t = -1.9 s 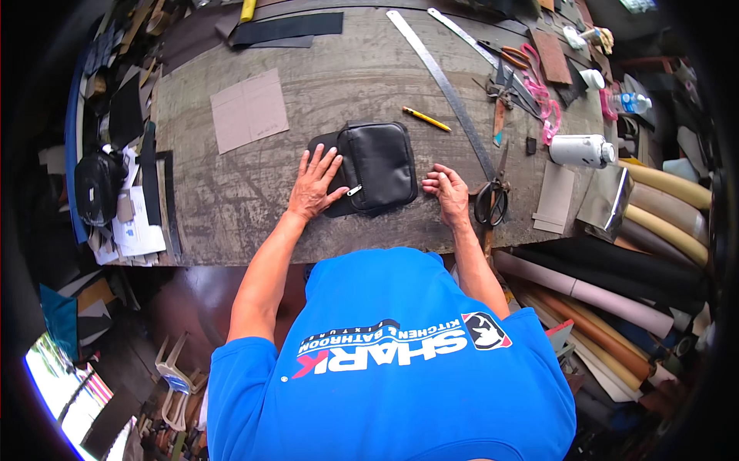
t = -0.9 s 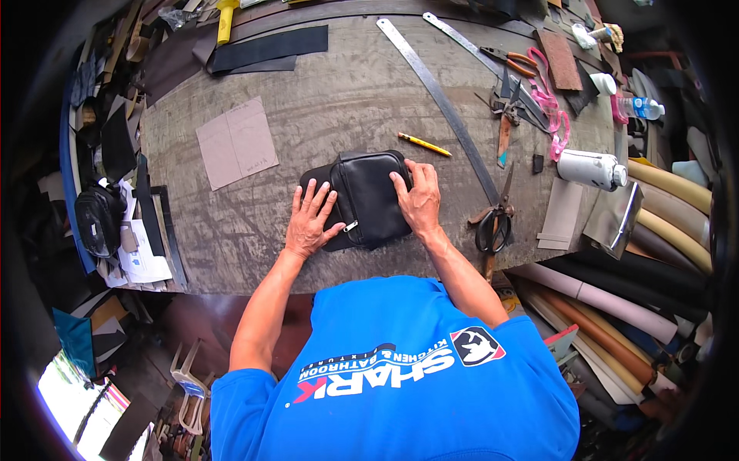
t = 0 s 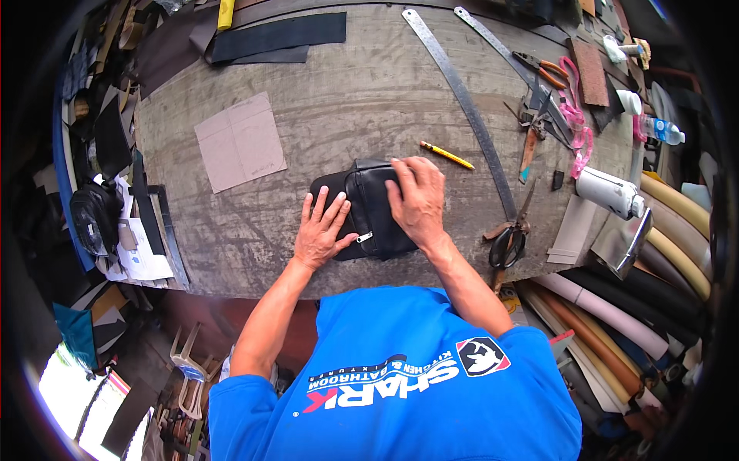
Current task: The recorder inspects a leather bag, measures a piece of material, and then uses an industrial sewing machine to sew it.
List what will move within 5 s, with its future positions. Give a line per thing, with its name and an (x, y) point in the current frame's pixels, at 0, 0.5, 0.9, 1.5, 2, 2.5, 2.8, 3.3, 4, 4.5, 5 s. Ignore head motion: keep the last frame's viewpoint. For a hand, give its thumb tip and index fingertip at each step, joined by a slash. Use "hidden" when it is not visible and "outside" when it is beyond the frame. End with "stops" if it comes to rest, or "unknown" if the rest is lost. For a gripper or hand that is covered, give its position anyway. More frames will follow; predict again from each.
right hand: (392, 184)/(398, 161) (360, 185)/(360, 167) (362, 186)/(360, 168) (365, 187)/(364, 170) (364, 185)/(365, 170) (364, 184)/(366, 168) (360, 185)/(364, 168) (404, 188)/(428, 149) (368, 181)/(368, 167) stops

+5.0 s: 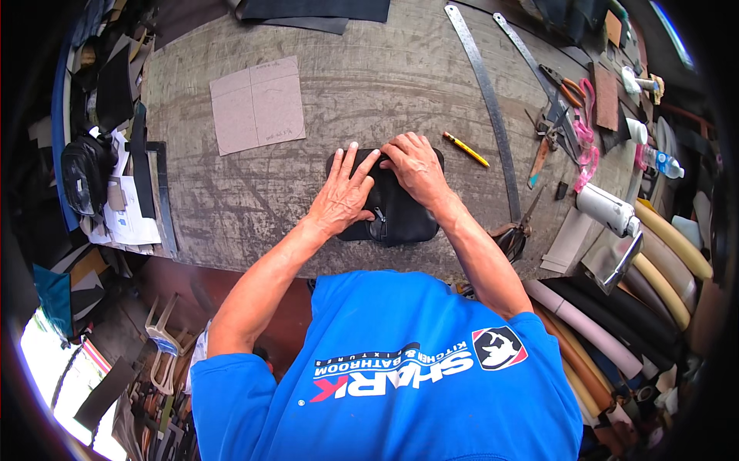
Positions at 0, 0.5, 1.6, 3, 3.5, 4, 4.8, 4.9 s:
right hand: (386, 164)/(388, 152) (386, 162)/(390, 150) (444, 151)/(436, 162) (433, 146)/(439, 137) (433, 145)/(438, 136) (435, 143)/(441, 133) (436, 141)/(440, 131) (444, 143)/(445, 133)

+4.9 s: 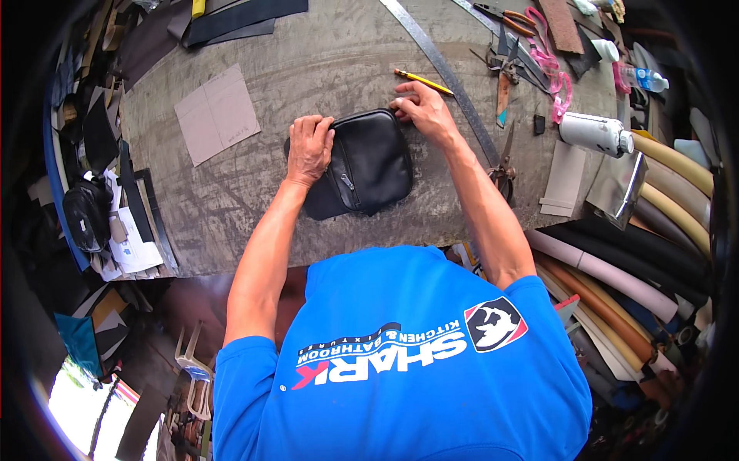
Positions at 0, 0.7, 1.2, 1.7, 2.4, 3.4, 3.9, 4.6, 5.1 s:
left hand: (333, 132)/(333, 118) (335, 136)/(336, 121) (339, 129)/(338, 117) (339, 127)/(339, 117) (341, 127)/(342, 115) (327, 142)/(330, 129) (325, 158)/(334, 145) (325, 167)/(333, 150) (318, 176)/(330, 157)
right hand: (397, 105)/(398, 96) (402, 151)/(411, 139) (354, 218)/(349, 196) (335, 193)/(342, 174) (337, 171)/(341, 174) (332, 181)/(339, 171) (323, 187)/(338, 169) stops

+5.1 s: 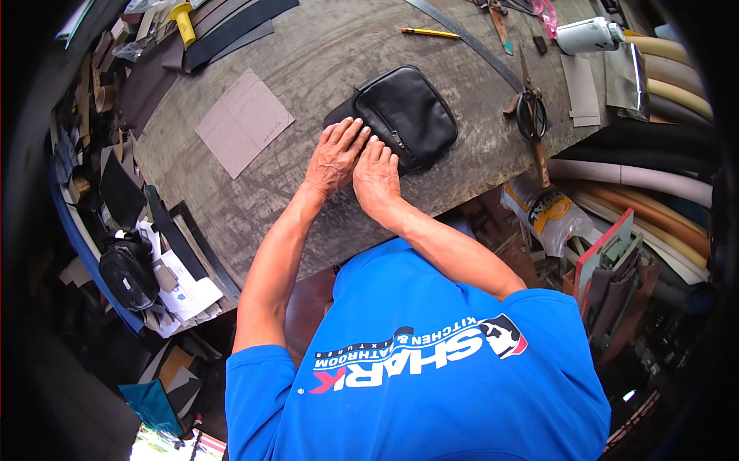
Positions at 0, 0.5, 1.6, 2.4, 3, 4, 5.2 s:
black leather zip pouch: (406, 116) (406, 116) (395, 124) (339, 176) (352, 160) (344, 158) (340, 160)
left hand: (363, 153)/(369, 130) (361, 154)/(367, 128) (351, 167)/(363, 137) (353, 172)/(351, 145) (359, 159)/(355, 133) (352, 154)/(337, 125) (363, 160)/(376, 138)
right hand: (368, 162)/(377, 140) (368, 162)/(374, 140) (429, 114)/(439, 102) (389, 157)/(379, 139) (388, 150)/(371, 124) (390, 147)/(372, 120) (390, 147)/(373, 118)

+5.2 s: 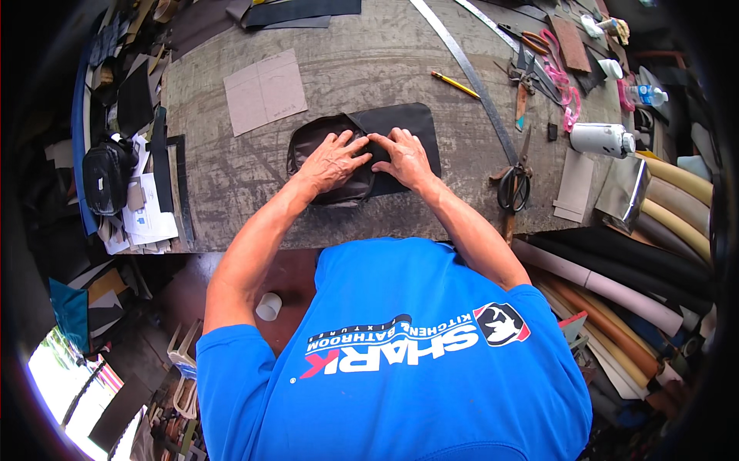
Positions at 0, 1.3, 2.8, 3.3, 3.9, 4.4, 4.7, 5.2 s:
black leather zip pouch: (330, 160) (329, 161) (263, 167) stops
black rounded leather panel: (395, 136) (395, 136) (395, 136) (382, 150) (379, 152) (375, 152) (378, 137) (377, 139)
yellow pencil: (456, 84) (390, 143) (519, 187) (524, 188) (556, 180) (526, 173) (532, 185) (514, 153)
large black-handled scissors: (516, 180) (516, 180) (524, 172) (521, 179) (545, 171) (560, 168) stops
wooden-handled hammer: (509, 219) (509, 219) (509, 219) (509, 219) (509, 219) (530, 190) (533, 183) (551, 190)
left hand: (350, 169)/(369, 154) (349, 173)/(369, 155) (321, 164)/(316, 152) (347, 163)/(328, 155) (339, 164)/(332, 169) (381, 105)/(386, 102) (376, 142)/(361, 114) (333, 139)/(321, 126)
right hand: (377, 167)/(374, 136) (383, 146)/(380, 137) (502, 184)/(528, 180) (511, 188)/(528, 180) (541, 180)/(549, 171) (524, 176)/(535, 170) (527, 188)/(539, 181) (506, 162)/(518, 154)

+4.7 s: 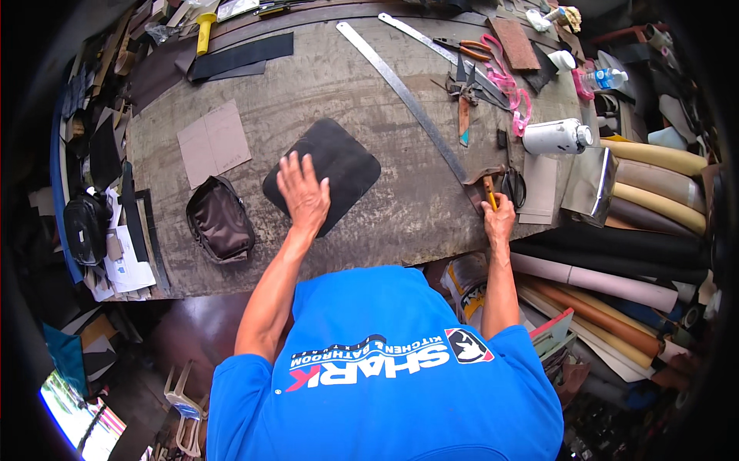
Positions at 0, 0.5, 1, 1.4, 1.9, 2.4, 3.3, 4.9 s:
yellow pencil: (491, 198) (467, 169) (429, 245) (411, 266) (412, 269) (417, 266) (420, 272) (419, 272)
wooden-handled hammer: (490, 197) (510, 200) stops
long steel ruler: (411, 101) (409, 98) (354, 169) (343, 187) (342, 184) (342, 182) (335, 172) (335, 172)
left hand: (325, 179)/(306, 154) (285, 180)/(273, 169) (297, 170)/(279, 150) (313, 173)/(301, 150) (317, 174)/(300, 151) (308, 168)/(303, 145) (280, 142)/(290, 123) (282, 142)/(289, 123)
right hand: (487, 202)/(498, 193) (460, 179)/(472, 169) (429, 248)/(428, 237) (417, 284)/(418, 255) (425, 280)/(421, 258) (428, 279)/(425, 256) stops

